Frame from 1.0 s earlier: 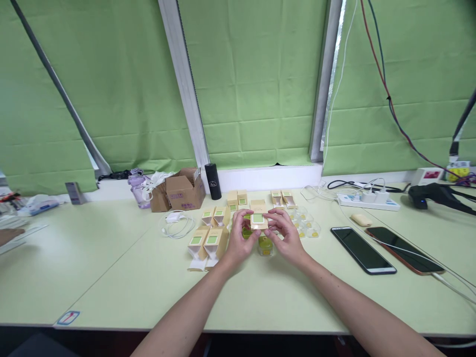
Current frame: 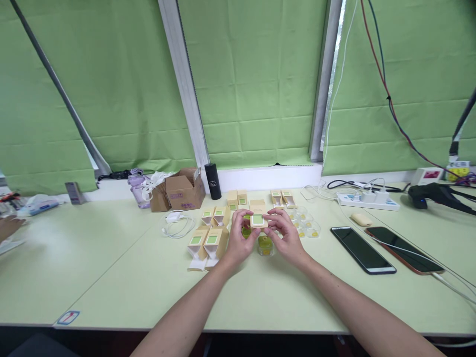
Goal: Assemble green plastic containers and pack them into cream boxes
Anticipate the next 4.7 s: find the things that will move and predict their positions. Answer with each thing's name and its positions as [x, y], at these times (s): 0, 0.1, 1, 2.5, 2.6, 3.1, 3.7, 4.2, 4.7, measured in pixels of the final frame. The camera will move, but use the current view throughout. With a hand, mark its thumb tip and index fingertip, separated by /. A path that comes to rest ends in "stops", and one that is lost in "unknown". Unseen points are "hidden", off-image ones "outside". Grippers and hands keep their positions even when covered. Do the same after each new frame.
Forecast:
cream cardboard box with green label: [258, 219] [258, 219] [256, 213] [258, 227] [259, 229] [258, 243] stops
clear container with green lid: [266, 245] [266, 245] [266, 245] [273, 240] stops
left hand: [260, 226]/[253, 216] [260, 226]/[253, 216] [259, 227]/[253, 212] [256, 231]/[252, 216] [256, 233]/[253, 218] [256, 248]/[251, 227] [254, 239]/[258, 235] [250, 233]/[250, 219] [246, 240]/[250, 218]
right hand: [266, 228]/[263, 219] [266, 228]/[263, 219] [262, 232]/[259, 215] [272, 245]/[270, 237] [272, 246]/[270, 237] [272, 245]/[270, 237] [265, 247]/[264, 232] [264, 248]/[265, 237] [272, 247]/[268, 232]

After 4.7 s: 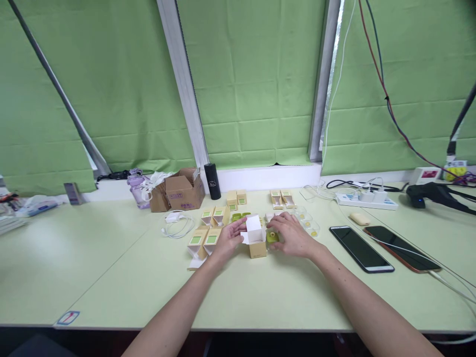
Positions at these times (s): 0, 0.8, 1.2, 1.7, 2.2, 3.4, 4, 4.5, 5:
clear container with green lid: [272, 238] [275, 211] [265, 216] [263, 220] [260, 230] [257, 238] [256, 240] stops
right hand: [272, 246]/[268, 231] [277, 216]/[277, 206] [270, 221]/[267, 210] [268, 224]/[264, 214] [265, 235]/[259, 224] [263, 242]/[258, 238] [262, 236]/[258, 240] [260, 237]/[257, 241] [272, 227]/[264, 225]

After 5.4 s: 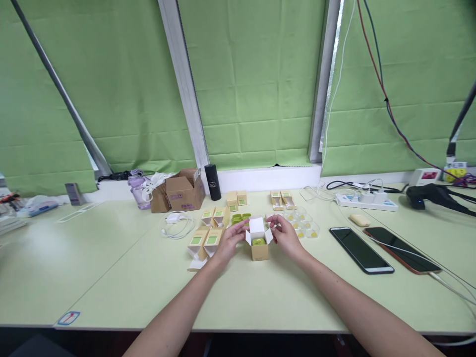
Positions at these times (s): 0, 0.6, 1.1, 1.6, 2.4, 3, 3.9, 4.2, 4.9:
left hand: [247, 236]/[251, 220] [256, 237]/[252, 220] [257, 236]/[252, 221] [258, 237]/[251, 222] [258, 237]/[251, 222] [257, 237]/[251, 221] [258, 238]/[253, 231] stops
right hand: [272, 228]/[267, 223] [270, 234]/[267, 223] [272, 236]/[267, 223] [272, 236]/[268, 222] [264, 236]/[264, 224] [262, 237]/[264, 225] [261, 237]/[263, 225] [261, 237]/[262, 225] [263, 239]/[263, 235]

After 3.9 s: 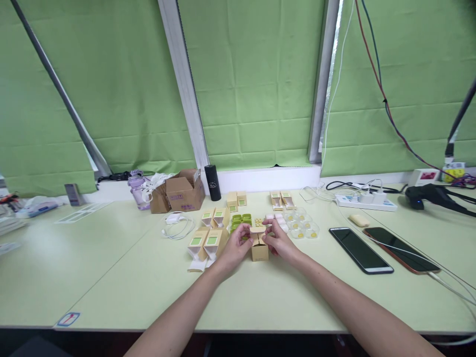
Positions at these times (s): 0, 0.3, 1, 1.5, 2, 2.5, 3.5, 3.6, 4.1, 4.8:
left hand: [258, 239]/[254, 231] [258, 238]/[255, 233] [256, 240]/[254, 234] [255, 234]/[254, 232] [257, 238]/[255, 231] [256, 240]/[255, 231] [255, 236]/[253, 228] [254, 236]/[253, 226] [249, 235]/[251, 226] [246, 232]/[247, 228]
right hand: [261, 238]/[263, 226] [262, 238]/[263, 225] [263, 239]/[263, 235] [266, 244]/[266, 242] [266, 247]/[266, 245] [266, 247]/[268, 247] [271, 243]/[264, 234] [269, 246]/[262, 236] [275, 243]/[263, 232] [278, 235]/[267, 231]

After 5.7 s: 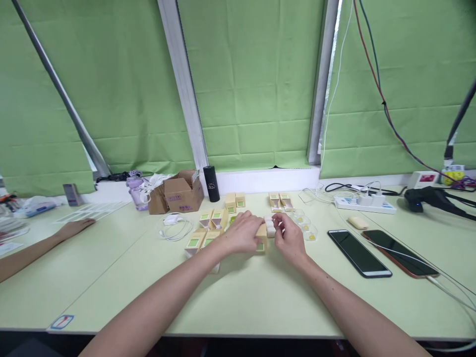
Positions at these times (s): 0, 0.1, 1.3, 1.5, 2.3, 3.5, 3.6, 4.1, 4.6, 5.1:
cream cardboard box with green label: [261, 238] [258, 227] [244, 205] hidden hidden [241, 208] stops
green plastic lid: [246, 236] [246, 236] [246, 236] [246, 236] [246, 236] [246, 236] [246, 236] [247, 235] [248, 236] [255, 232]
left hand: [258, 239]/[263, 227] [255, 230]/[261, 219] [246, 215]/[249, 206] [247, 219]/[249, 211] [246, 215]/[247, 205] [244, 235]/[246, 235] [245, 238]/[246, 239] [243, 241]/[242, 244] [244, 241]/[245, 245] [248, 240]/[251, 245]
right hand: [279, 230]/[272, 220] [279, 230]/[272, 220] [274, 237]/[264, 225] [273, 237]/[263, 225] [264, 248]/[255, 248] [258, 262]/[253, 265] [258, 261]/[253, 265] [258, 260]/[254, 261] [263, 247]/[256, 246] [262, 240]/[260, 228]

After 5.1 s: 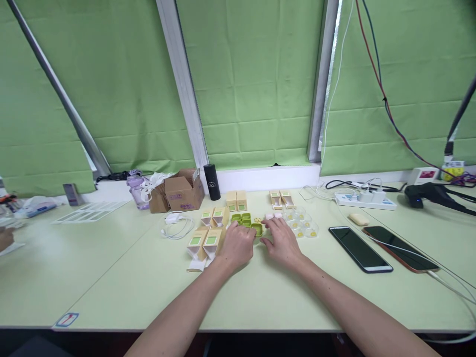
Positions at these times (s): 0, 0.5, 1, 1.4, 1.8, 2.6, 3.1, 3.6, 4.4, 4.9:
left hand: [249, 238]/[253, 243] [253, 236]/[257, 240] [253, 231]/[253, 220] [255, 231]/[257, 219] [256, 232]/[257, 217] [253, 229]/[258, 215] [255, 228]/[258, 217] [251, 225]/[255, 216] [253, 230]/[260, 218] [254, 232]/[263, 222]
right hand: [264, 238]/[261, 225] [264, 235]/[261, 224] [265, 231]/[263, 218] [265, 231]/[265, 216] [265, 230]/[267, 216] [264, 228]/[264, 220] [264, 232]/[263, 216] [263, 232]/[263, 218] [263, 230]/[263, 221] [265, 228]/[263, 218]

